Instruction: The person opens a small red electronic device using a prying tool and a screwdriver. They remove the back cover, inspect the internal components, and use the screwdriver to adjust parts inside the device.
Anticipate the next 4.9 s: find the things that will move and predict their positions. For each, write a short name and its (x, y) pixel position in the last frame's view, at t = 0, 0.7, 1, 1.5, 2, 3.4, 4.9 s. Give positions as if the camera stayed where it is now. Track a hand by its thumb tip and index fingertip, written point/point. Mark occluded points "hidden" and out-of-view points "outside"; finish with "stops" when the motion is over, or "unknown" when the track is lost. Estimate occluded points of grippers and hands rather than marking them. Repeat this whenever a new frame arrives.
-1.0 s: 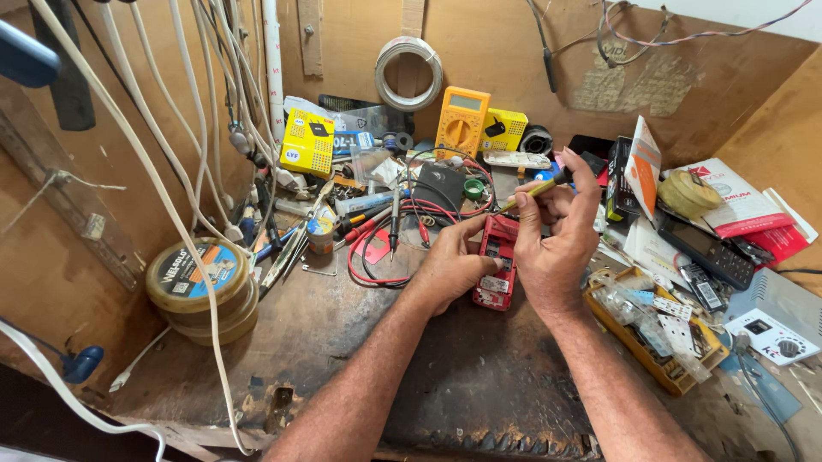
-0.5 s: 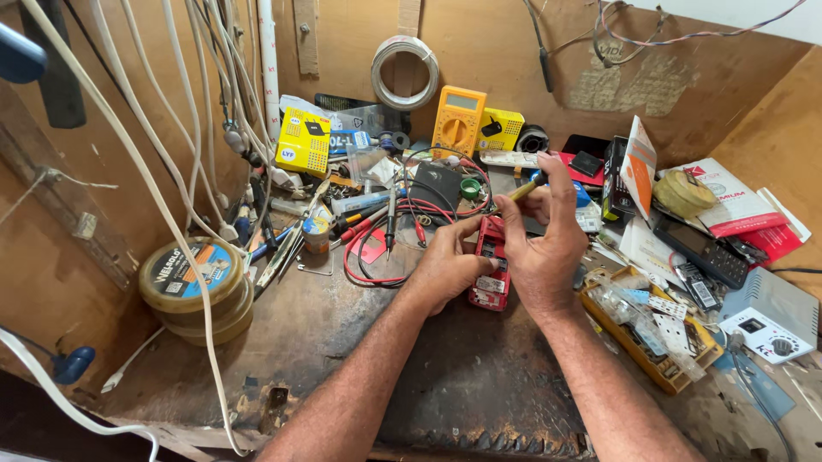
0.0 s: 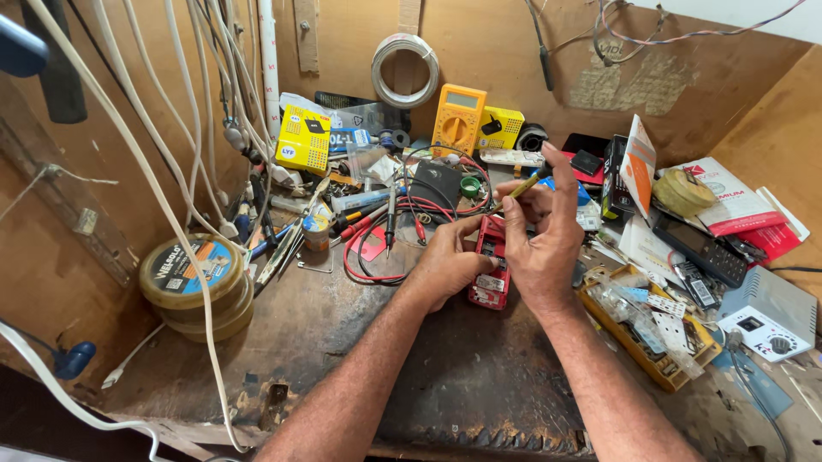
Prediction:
yellow screwdriver with black cap: (520, 190) (519, 185) (523, 189) (521, 186) (523, 182) (581, 208) (555, 215)
left hand: (494, 267)/(504, 223) (492, 270)/(505, 228) (495, 270)/(506, 228) (495, 270)/(507, 231) (496, 268)/(505, 229) (492, 253)/(501, 229) (477, 206)/(479, 208)
right hand: (506, 198)/(546, 152) (515, 180)/(544, 136) (516, 177)/(546, 141) (520, 180)/(537, 148) (522, 178)/(548, 135) (581, 209)/(628, 171) (541, 224)/(571, 184)

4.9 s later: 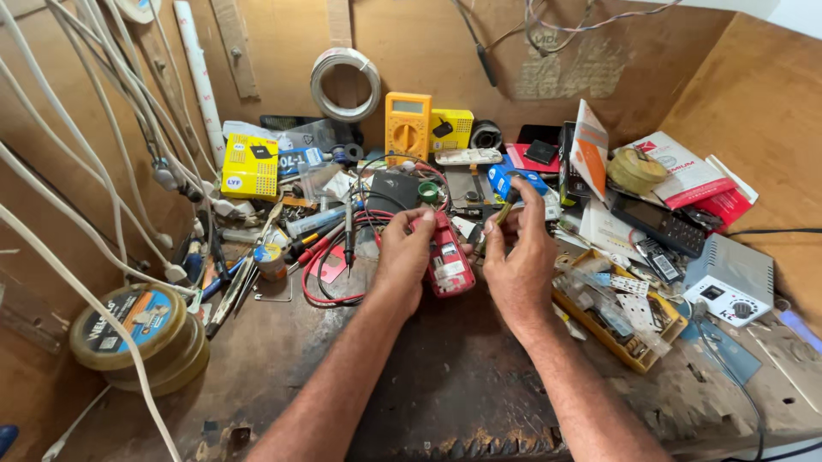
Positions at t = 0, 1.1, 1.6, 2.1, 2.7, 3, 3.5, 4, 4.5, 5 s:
small red phone: (444, 254) (460, 261) (460, 263) (461, 265) (461, 271) (463, 273) (463, 279) (465, 281) stops
yellow screwdriver with black cap: (503, 212) (481, 183) (477, 188) (475, 191) (470, 195) (471, 198) (475, 202) stops
left hand: (429, 211)/(433, 212) (450, 232)/(449, 216) (451, 233)/(452, 220) (452, 236)/(452, 222) (452, 238)/(455, 226) (455, 240)/(457, 229) (458, 244)/(458, 237) (457, 249)/(460, 243) stops
right hand: (491, 223)/(514, 179) (472, 185)/(508, 137) (468, 192)/(499, 145) (462, 198)/(495, 150) (453, 204)/(482, 154) (454, 206)/(485, 155) (455, 209)/(490, 157) stops

